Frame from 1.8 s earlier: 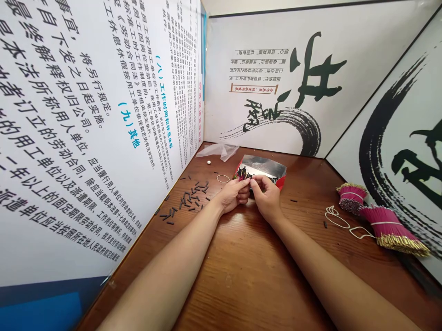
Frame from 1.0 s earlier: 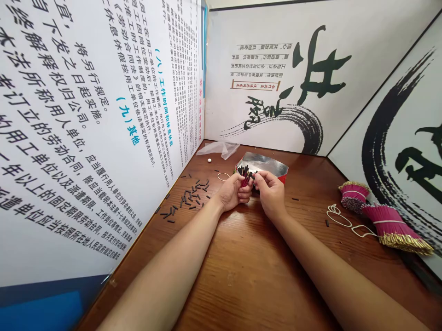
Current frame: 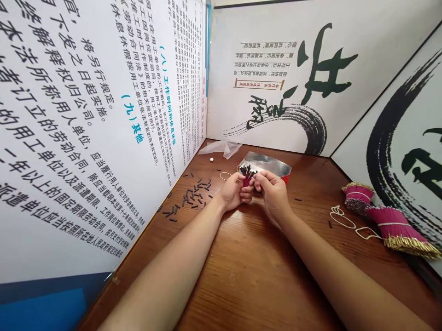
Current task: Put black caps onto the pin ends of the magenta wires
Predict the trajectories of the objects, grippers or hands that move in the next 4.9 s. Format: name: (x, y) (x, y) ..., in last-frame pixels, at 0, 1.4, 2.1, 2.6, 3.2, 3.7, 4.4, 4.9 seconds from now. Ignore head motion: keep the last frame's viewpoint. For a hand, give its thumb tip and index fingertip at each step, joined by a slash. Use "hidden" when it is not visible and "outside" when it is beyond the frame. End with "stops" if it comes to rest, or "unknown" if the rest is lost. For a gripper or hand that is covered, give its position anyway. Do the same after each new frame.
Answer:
small bunch of magenta wires with black caps: (247, 179) (249, 178) (248, 177) (248, 177) (244, 176) (243, 175) (238, 175) (239, 175)
left hand: (246, 178)/(249, 184) (255, 182)/(254, 183) (258, 180)/(255, 181) (255, 178)/(252, 182) (250, 176)/(250, 178) (248, 174)/(247, 176) (242, 178)/(240, 178) (243, 178)/(241, 178)
right hand: (255, 174)/(255, 182) (260, 172)/(259, 174) (254, 176)/(256, 169) (255, 176)/(258, 168) (255, 180)/(255, 174) (258, 179)/(257, 175) (267, 181)/(262, 178) (263, 175)/(260, 175)

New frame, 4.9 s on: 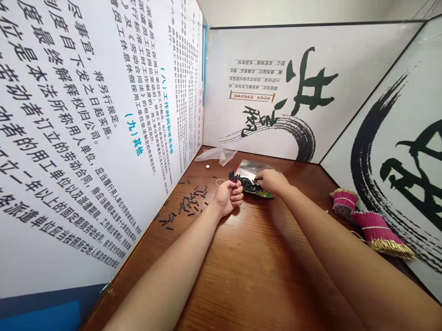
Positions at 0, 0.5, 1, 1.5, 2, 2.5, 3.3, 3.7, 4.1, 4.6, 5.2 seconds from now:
small bunch of magenta wires with black caps: (233, 183) (236, 184) (239, 183) stops
left hand: (237, 186)/(236, 186) (240, 187)/(237, 188) (245, 190)/(241, 189) (247, 187)/(242, 189) (249, 187)/(243, 189) (251, 189)/(244, 190) (251, 192)/(243, 190) (253, 191)/(244, 191) (252, 189)/(244, 191) stops
right hand: (257, 182)/(254, 182) (256, 174)/(251, 177) (258, 188)/(253, 182) (256, 187)/(250, 183) (258, 186)/(253, 184) (258, 187)/(254, 185) (260, 186)/(254, 184) (259, 185)/(255, 182) (251, 187)/(256, 183) stops

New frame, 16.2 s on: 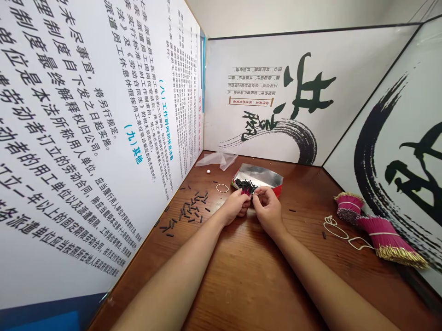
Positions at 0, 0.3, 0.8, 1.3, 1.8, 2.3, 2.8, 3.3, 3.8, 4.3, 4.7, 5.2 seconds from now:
single magenta wire: hidden hidden (253, 198) (257, 204) (254, 205) (253, 212) (254, 211) (253, 211) stops
left hand: (252, 198)/(246, 197) (252, 198)/(246, 197) (251, 195)/(247, 196) (247, 195)/(241, 197) (243, 196)/(239, 199) (248, 198)/(242, 201) (250, 194)/(245, 199) (252, 190)/(245, 194) (252, 189)/(244, 194) unknown
right hand: (252, 196)/(255, 193) (253, 196)/(254, 194) (261, 195)/(254, 195) (263, 195)/(259, 199) (261, 195)/(256, 198) (256, 196)/(248, 186) (258, 196)/(251, 189) stops

